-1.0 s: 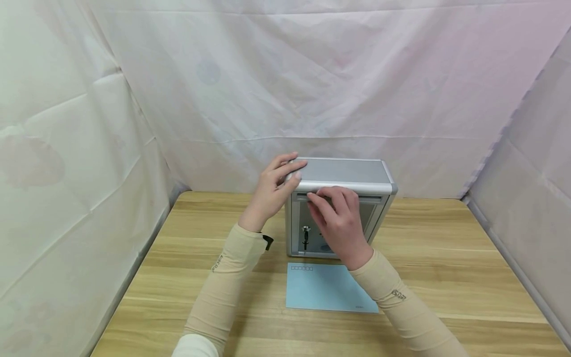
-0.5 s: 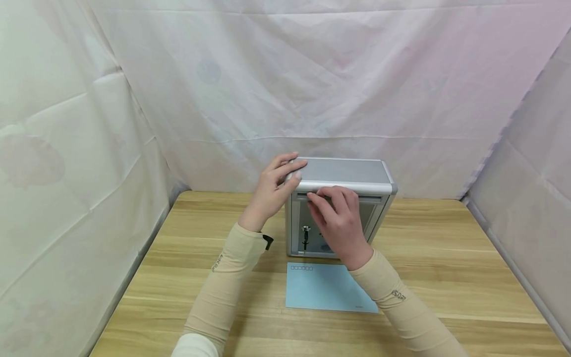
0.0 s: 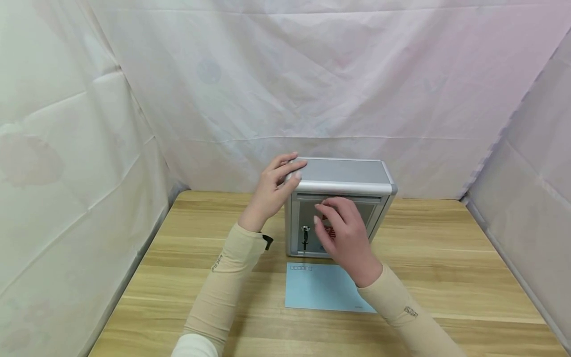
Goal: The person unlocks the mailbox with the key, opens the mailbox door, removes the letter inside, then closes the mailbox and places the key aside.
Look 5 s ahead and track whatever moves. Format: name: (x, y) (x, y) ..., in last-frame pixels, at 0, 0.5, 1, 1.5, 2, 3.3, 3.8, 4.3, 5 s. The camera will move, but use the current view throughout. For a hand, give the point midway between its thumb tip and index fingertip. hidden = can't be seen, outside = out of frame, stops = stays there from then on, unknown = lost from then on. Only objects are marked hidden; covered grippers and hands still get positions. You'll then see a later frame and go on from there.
right hand: (317, 214) (320, 235) (313, 243) (307, 240) (304, 238) stops

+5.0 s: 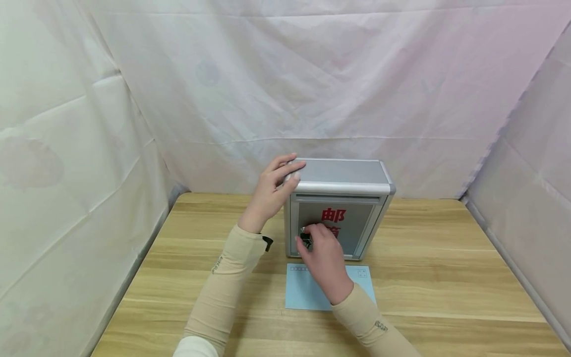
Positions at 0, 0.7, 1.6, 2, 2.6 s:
bunch of keys with black heads: (306, 238) (311, 251) (380, 273) (384, 274) (387, 276)
right hand: (300, 238) (305, 252) (374, 275) (382, 275) (386, 278)

